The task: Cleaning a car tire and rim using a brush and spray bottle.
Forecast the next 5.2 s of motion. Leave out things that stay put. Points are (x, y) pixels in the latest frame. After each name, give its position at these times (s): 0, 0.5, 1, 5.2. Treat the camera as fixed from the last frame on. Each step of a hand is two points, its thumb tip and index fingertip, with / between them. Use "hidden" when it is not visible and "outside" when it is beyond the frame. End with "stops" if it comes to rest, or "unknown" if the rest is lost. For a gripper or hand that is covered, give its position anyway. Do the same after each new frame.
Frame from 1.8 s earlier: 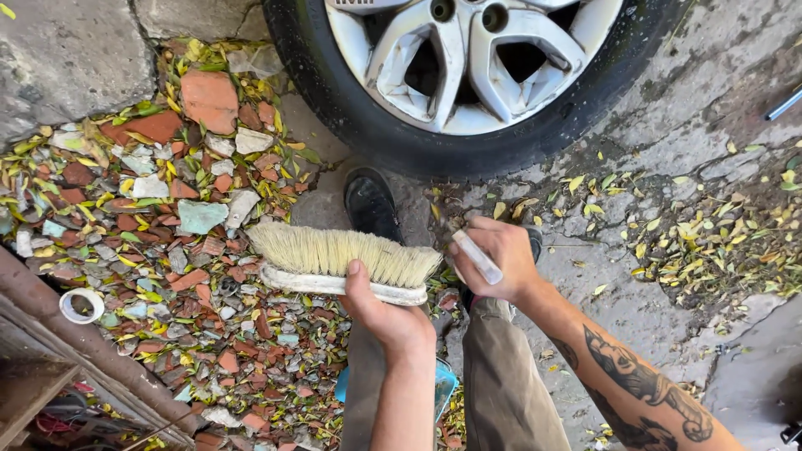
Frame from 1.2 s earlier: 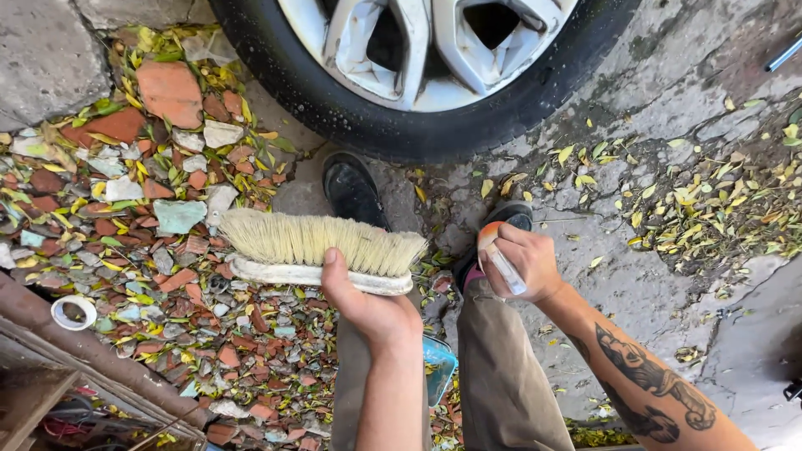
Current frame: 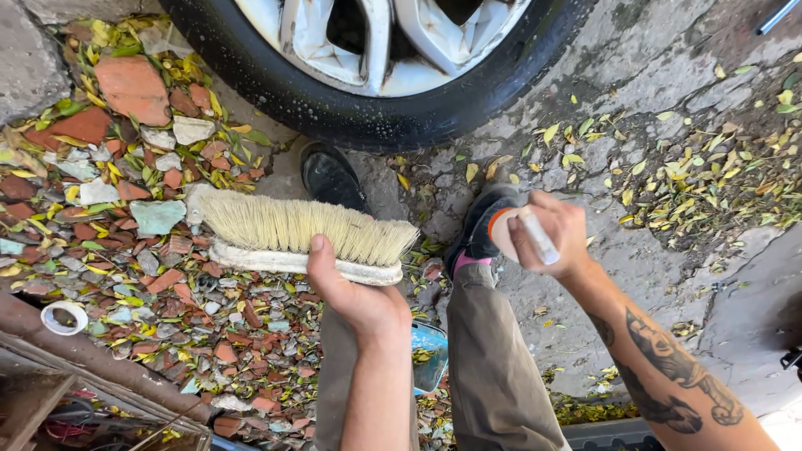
white scrub brush with pale bristles: (305, 238) (189, 185) (274, 141) outside
translucent spray bottle with orange base: (518, 234) (418, 234) (463, 224) outside
left hand: (320, 234)/(309, 220) (210, 186)/(178, 192) (258, 154)/(279, 151) outside
right hand: (509, 219)/(530, 234) (395, 232)/(416, 235) (453, 227)/(459, 219) outside

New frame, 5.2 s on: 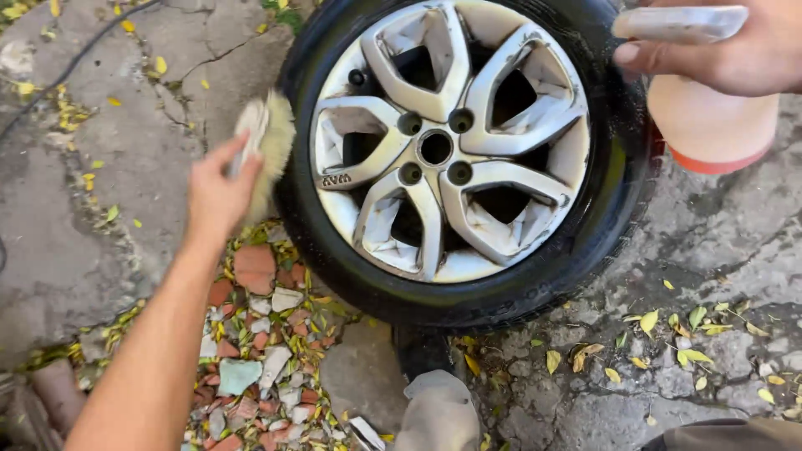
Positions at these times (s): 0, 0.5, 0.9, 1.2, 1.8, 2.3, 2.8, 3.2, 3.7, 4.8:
white scrub brush with pale bristles: (259, 153) (309, 269) (273, 157) (332, 200) (301, 208) (288, 206) (335, 248) (331, 246) (344, 186) (288, 202)
translucent spray bottle with orange base: (708, 94) (665, 241) (547, 356) (490, 341) (516, 351) (493, 337) (510, 354) (509, 343) (514, 355) (494, 344)
left hand: (255, 163)/(244, 137) (316, 305)/(288, 275) (273, 167)/(265, 144) (326, 230)/(336, 206) (282, 234)/(302, 209) (276, 226)/(290, 208) (335, 277)/(337, 247) (334, 271)/(330, 246) (337, 211)/(349, 185) (281, 224)/(294, 201)
right hand: (618, 55)/(629, 40) (621, 165)/(617, 191) (507, 317)/(509, 322) (429, 303)/(453, 305) (458, 326)/(478, 333) (464, 335)/(480, 336) (446, 317)/(487, 333) (456, 327)/(480, 329) (455, 328)/(483, 330) (462, 348)/(480, 346)

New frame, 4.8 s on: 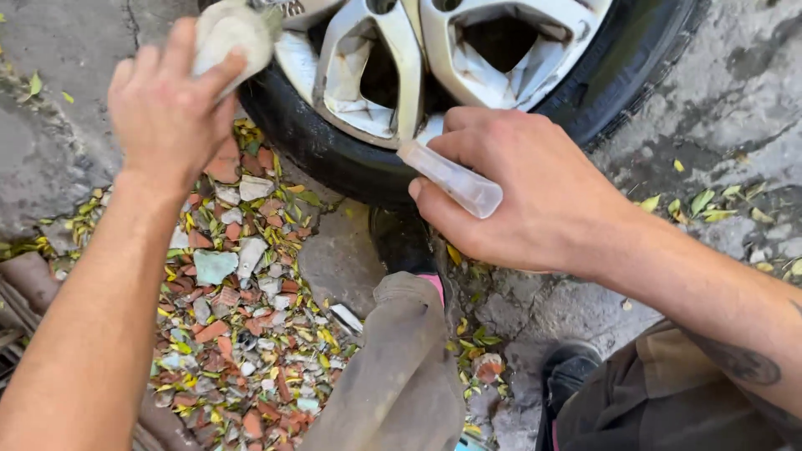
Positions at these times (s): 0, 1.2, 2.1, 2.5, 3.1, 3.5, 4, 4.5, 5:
white scrub brush with pale bristles: (228, 48) (313, 89) (328, 106) (326, 106) (331, 118) (355, 141) (356, 95) (320, 89) (349, 155)
translucent spray bottle with orange base: (470, 194) (503, 201) (536, 213) (545, 211) (545, 224) (561, 223) (552, 217) (549, 212) (559, 204)
left hand: (225, 79)/(235, 45) (310, 118)/(318, 89) (322, 141)/(342, 105) (321, 123)/(342, 91) (324, 160)/(341, 114) (356, 182)/(367, 135) (360, 122)/(363, 83) (315, 125)/(326, 77) (356, 164)/(366, 110)
right hand: (431, 198)/(454, 199) (442, 142)/(476, 161) (482, 172)/(496, 175) (486, 179)/(508, 187) (474, 185)/(506, 190) (486, 174)/(520, 187) (487, 191)/(503, 193) (487, 184)/(500, 182) (500, 171)/(509, 165)

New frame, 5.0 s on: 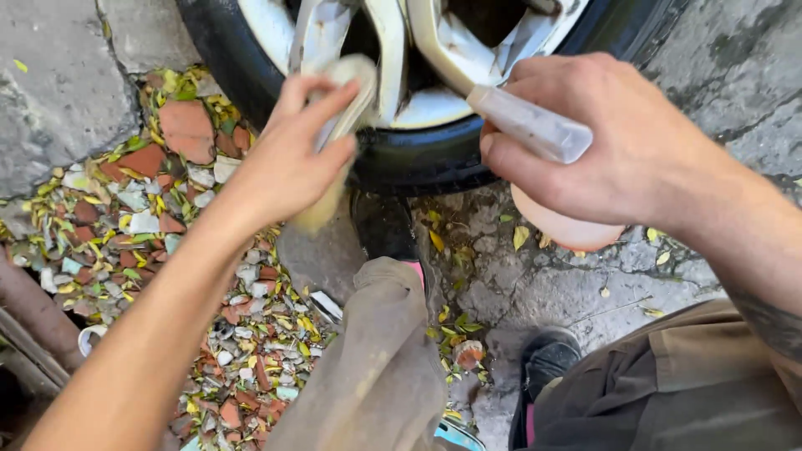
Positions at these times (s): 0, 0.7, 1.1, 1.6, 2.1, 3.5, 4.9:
white scrub brush with pale bristles: (336, 132) (380, 170) (394, 77) (403, 46) (377, 50) (415, 97) (417, 97)
translucent spray bottle with orange base: (558, 188) (470, 215) (507, 209) (531, 215) (531, 236) (653, 257) hidden
left hand: (344, 142)/(355, 84) (378, 230)/(390, 183) (382, 156)/(401, 89) (382, 133)/(408, 68) (369, 123)/(382, 57) (415, 171)/(436, 96) (363, 115)/(416, 119)
right hand: (499, 152)/(507, 147) (423, 144)/(464, 177) (474, 152)/(487, 161) (499, 151)/(519, 181) (486, 190)/(500, 199) (624, 246)/(606, 239) unknown

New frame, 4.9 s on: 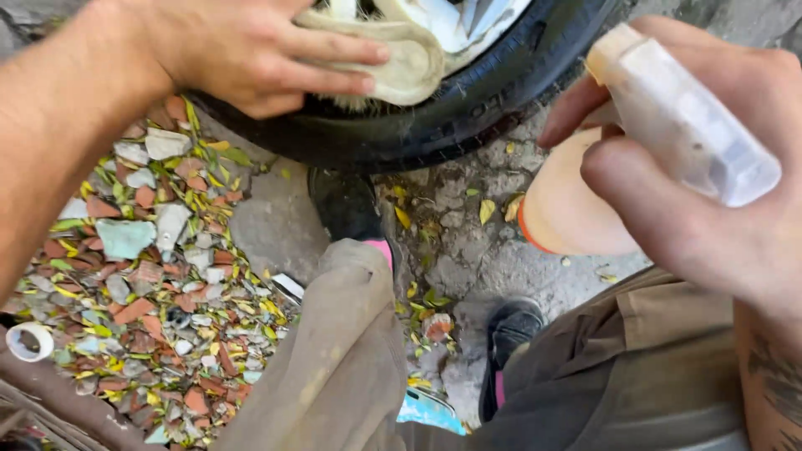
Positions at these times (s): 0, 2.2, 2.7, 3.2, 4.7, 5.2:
white scrub brush with pale bristles: (363, 63) (431, 74) (324, 48) (417, 77) (339, 43) (335, 56)
left hand: (303, 85)/(364, 88) (360, 118)/(426, 104) (248, 74)/(314, 66) (302, 102)/(373, 97) (336, 131)/(348, 46) (328, 154)/(340, 66)

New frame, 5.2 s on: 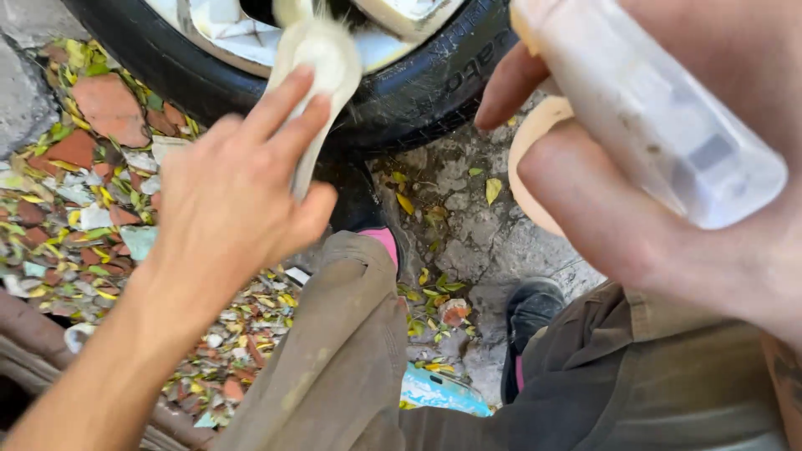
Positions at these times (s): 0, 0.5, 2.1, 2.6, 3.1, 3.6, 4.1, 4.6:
white scrub brush with pale bristles: (311, 90) (330, 32) hidden outside outside outside outside outside
translucent spray bottle with orange base: hidden (606, 127) (709, 114) (699, 134) (751, 122) (703, 126) (728, 119) (703, 101)
left hand: (314, 184)/(317, 98) (319, 105)/(333, 32) unknown

